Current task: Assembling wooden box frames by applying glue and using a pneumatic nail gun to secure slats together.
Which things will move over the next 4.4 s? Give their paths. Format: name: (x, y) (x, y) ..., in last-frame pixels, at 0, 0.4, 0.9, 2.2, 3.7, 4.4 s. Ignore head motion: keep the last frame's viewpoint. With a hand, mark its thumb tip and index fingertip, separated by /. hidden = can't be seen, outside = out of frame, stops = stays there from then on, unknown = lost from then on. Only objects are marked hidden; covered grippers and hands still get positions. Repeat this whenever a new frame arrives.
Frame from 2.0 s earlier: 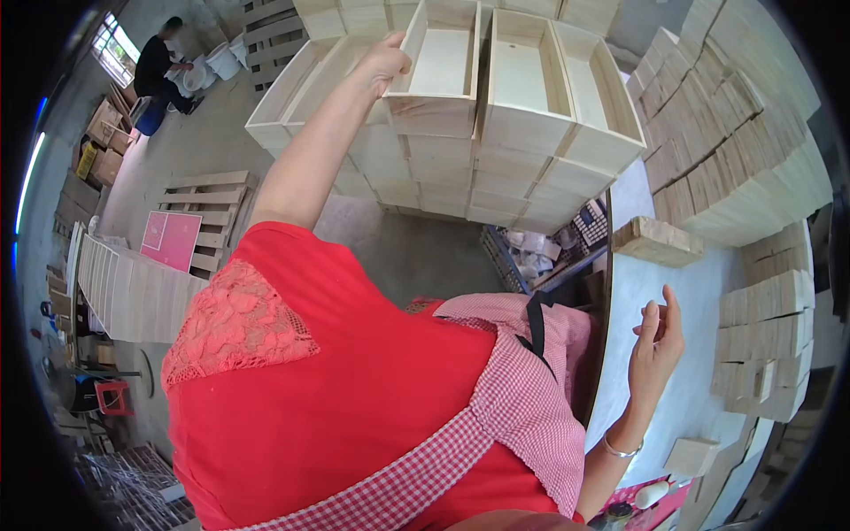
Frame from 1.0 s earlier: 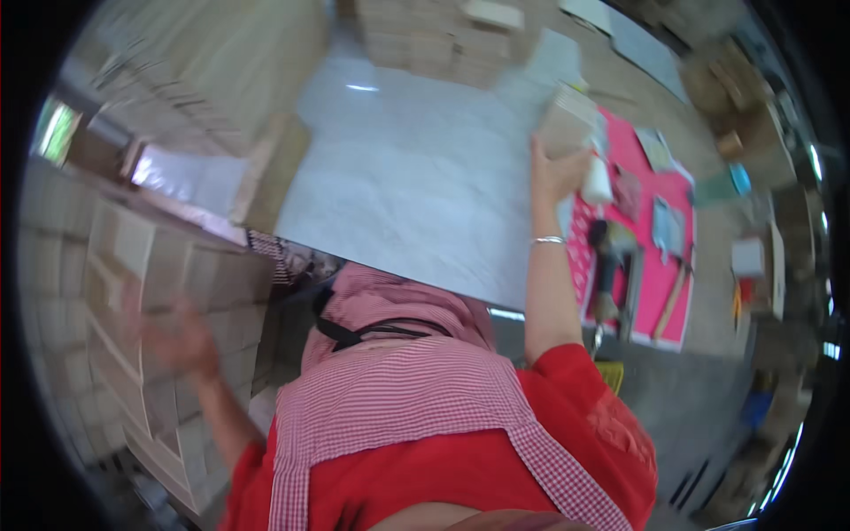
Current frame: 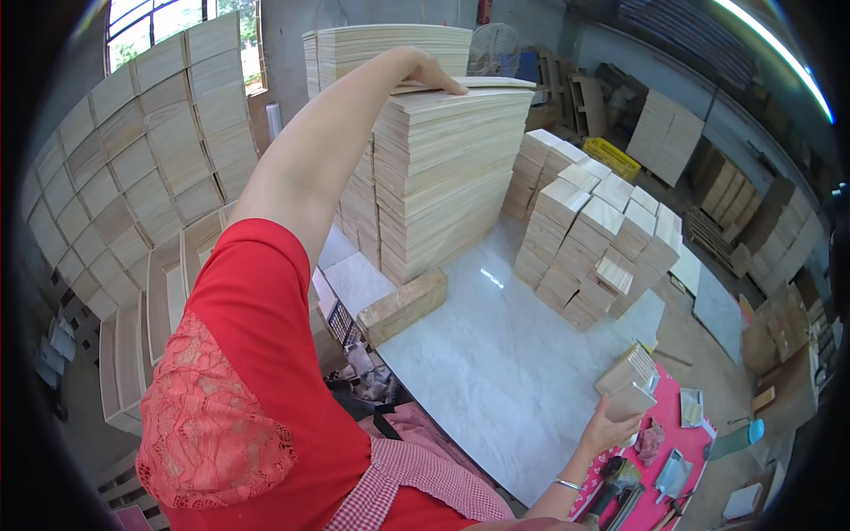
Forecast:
long wooden slat: (471, 82) (542, 77) (451, 337) (459, 365) (442, 351) (436, 375)
small square wooden end piece: (630, 402) (623, 428) (577, 451) (514, 418) (513, 421) (519, 411)
left hand: (463, 99)/(432, 80) (516, 111)/(506, 32) (418, 331)/(431, 314) (480, 425)/(522, 385) (471, 393)/(510, 354) (467, 445)/(506, 405)
right hand: (607, 397)/(646, 411) (596, 424)/(638, 434) (546, 450)/(593, 442) (492, 432)/(518, 405) (509, 435)/(509, 430) (522, 419)/(528, 412)

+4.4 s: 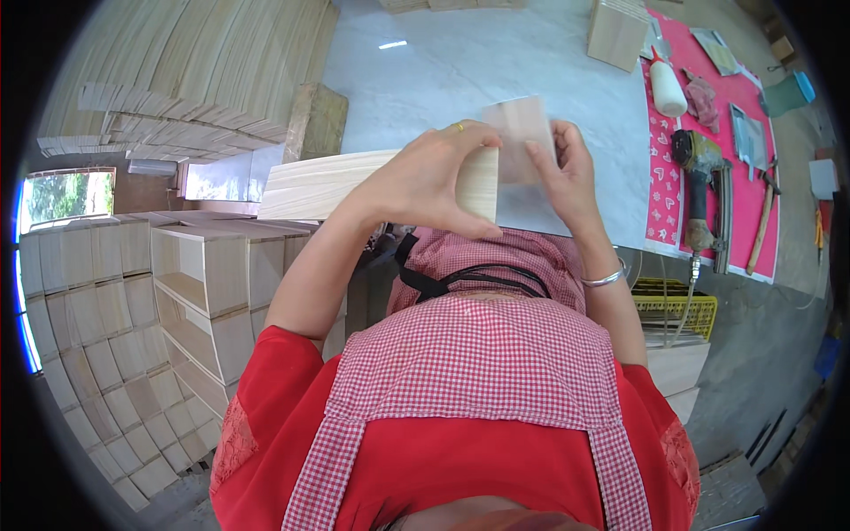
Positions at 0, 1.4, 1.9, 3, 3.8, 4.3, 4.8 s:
long wooden slat: (379, 183) (397, 152) (393, 147) (382, 156) (380, 52) (387, 114) (394, 134)
small square wooden end piece: (522, 137) (498, 156) (495, 152) (477, 132) (442, 93) (467, 127) (479, 143)
left hand: (489, 226)/(495, 143) (492, 190)/(498, 108) (487, 185)/(491, 108) (462, 166)/(476, 104) (427, 69)/(435, 32) (438, 132)/(459, 74) (452, 158)/(465, 95)
right hand: (532, 143)/(533, 130) (492, 182)/(508, 135) (487, 180)/(505, 133) (460, 166)/(481, 124) (536, 178)/(550, 168) (537, 189)/(545, 179) (543, 199)/(550, 188)

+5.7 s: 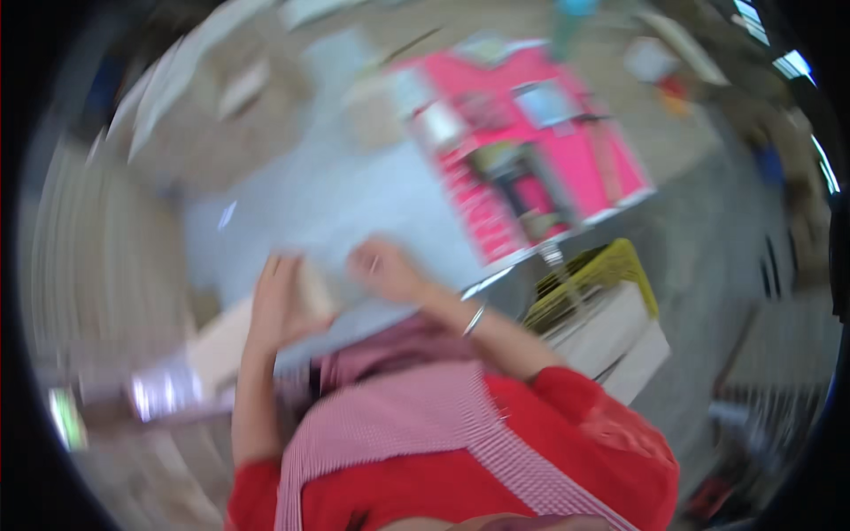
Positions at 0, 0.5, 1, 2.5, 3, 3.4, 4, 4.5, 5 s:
small square wooden end piece: (325, 285) (331, 283) (334, 287) (328, 280) (327, 279) (327, 280) (330, 278) (338, 285) (345, 292)
pneumatic nail gun: (521, 183) (521, 183) (521, 183) (521, 183) (521, 183) (521, 183) (521, 183) (514, 162) (511, 147)
left hand: (332, 318)/(303, 260) (337, 317)/(306, 256) (337, 322)/(309, 258) (338, 309)/(308, 250) (333, 306)/(307, 249) (334, 305)/(306, 249) (340, 304)/(311, 249) (345, 296)/(313, 242) (349, 291)/(313, 235)
right hand: (352, 270)/(355, 263) (318, 252)/(310, 258) (316, 269)/(312, 272) (346, 311)/(339, 293) (347, 310)/(339, 294) (348, 323)/(339, 297) (357, 324)/(340, 296) (525, 195)/(548, 167) (514, 170)/(525, 155)

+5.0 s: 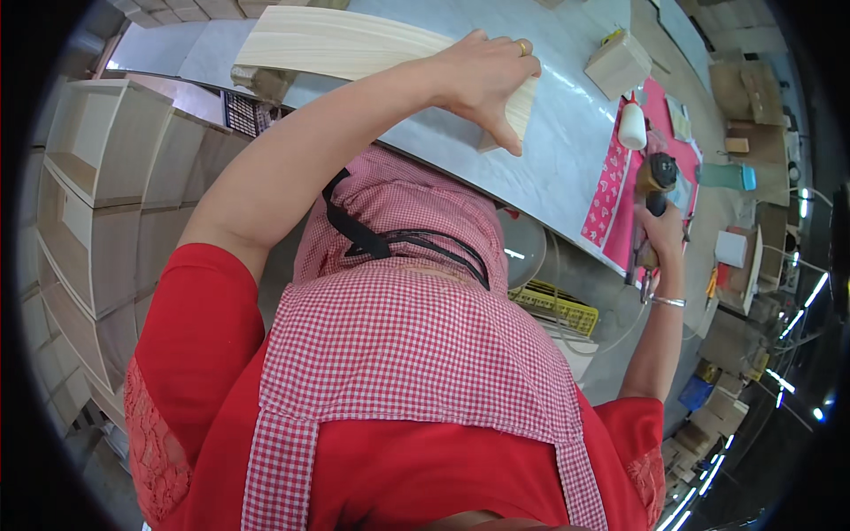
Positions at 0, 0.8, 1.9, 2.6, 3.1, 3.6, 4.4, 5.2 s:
long wooden slat: (392, 56) (393, 58) (392, 62) (395, 64) (434, 32) (482, 81) (437, 85) (483, 88)
small square wooden end piece: (494, 135) (493, 143) hidden hidden hidden (367, 34) hidden hidden
small square wooden end piece: hidden hidden hidden hidden hidden hidden (591, 146) (541, 151)
pneumatic nail gun: (656, 196) (620, 151) (625, 91) (627, 79) (657, 211) (651, 227) stops
left hand: (504, 140)/(529, 73) (504, 145)/(534, 81) (507, 149)/(513, 77) (508, 151)/(512, 78) (491, 36)/(475, 4) (440, 57)/(439, 60) (524, 166)/(547, 109) (530, 175)/(576, 122)
right hand: (639, 208)/(650, 209) (618, 195)/(629, 157) (618, 128)/(629, 112) (629, 118)/(637, 101) (642, 233)/(663, 213) (630, 130)/(667, 137) (566, 162)/(603, 134) (522, 179)/(556, 126)

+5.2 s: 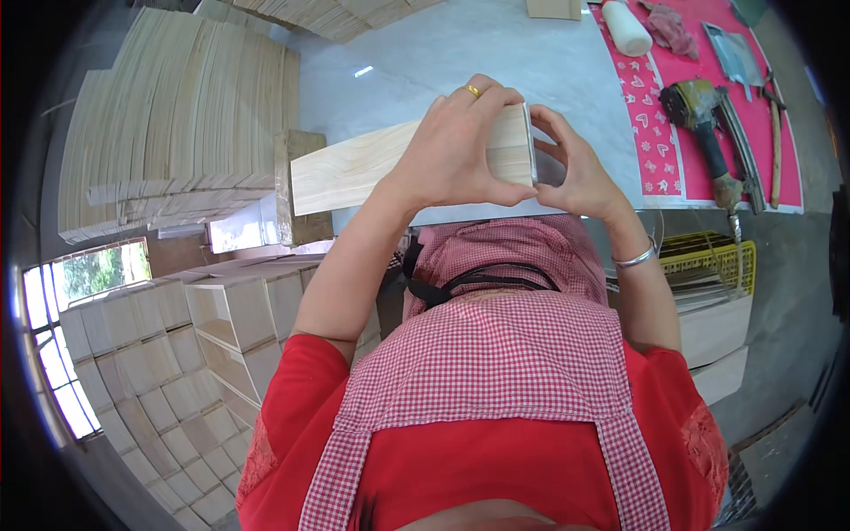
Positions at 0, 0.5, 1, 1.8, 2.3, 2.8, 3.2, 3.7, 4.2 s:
long wooden slat: (409, 159) (412, 154) (412, 155) (411, 157) (412, 156) (413, 151) (416, 150) (415, 138) (415, 136)
small square wooden end piece: (531, 145) (538, 145) (539, 142) (541, 138) (546, 135) (539, 145) (533, 160) (526, 174) (521, 186)
pneumatic nail gun: (709, 133) (709, 133) (709, 133) (709, 133) (709, 133) (709, 133) (705, 120) (707, 124) (613, 163)
left hand: (518, 187)/(519, 102) (518, 183)/(517, 99) (518, 183)/(516, 100) (521, 188)/(515, 103) (520, 188)/(515, 101) (523, 179)/(516, 96) (535, 164)/(521, 86) (538, 170)/(529, 85) (542, 169)/(532, 87)

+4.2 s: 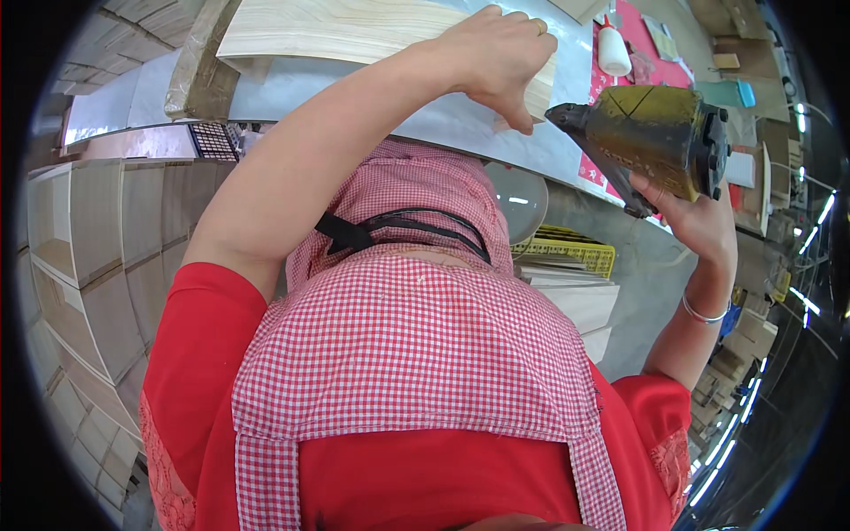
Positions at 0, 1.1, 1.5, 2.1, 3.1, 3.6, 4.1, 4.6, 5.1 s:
long wooden slat: (388, 33) (389, 37) (386, 39) (400, 26) (418, 72) stops
small square wooden end piece: (250, 68) (246, 60) (250, 56) (254, 49) (300, 17) (300, 27) stops
small square wooden end piece: (509, 123) hidden hidden (563, 61) (570, 89) (556, 86) stops
pneumatic nail gun: (644, 142) (646, 78) (641, 69) (685, 133) (650, 173) stops
white glue bottle with red nozzle: (612, 50) (612, 50) (612, 50) (612, 50) (619, 50) (624, 55) (367, 25) (343, 14) outside
left hand: (516, 118)/(544, 50) (522, 124)/(518, 52) (523, 127)/(520, 51) (437, 57)/(457, 15) (481, 121)/(484, 65) (494, 120)/(489, 67) (501, 102)/(507, 72) (506, 97)/(511, 66) (510, 117)/(500, 64)
right hand: (635, 182)/(645, 139) (637, 110)/(647, 87) (636, 108)/(645, 84) (668, 166)/(685, 146) (603, 51)/(624, 62) (646, 78)/(635, 71) (407, 65)/outside (401, 56)/outside (406, 12)/outside

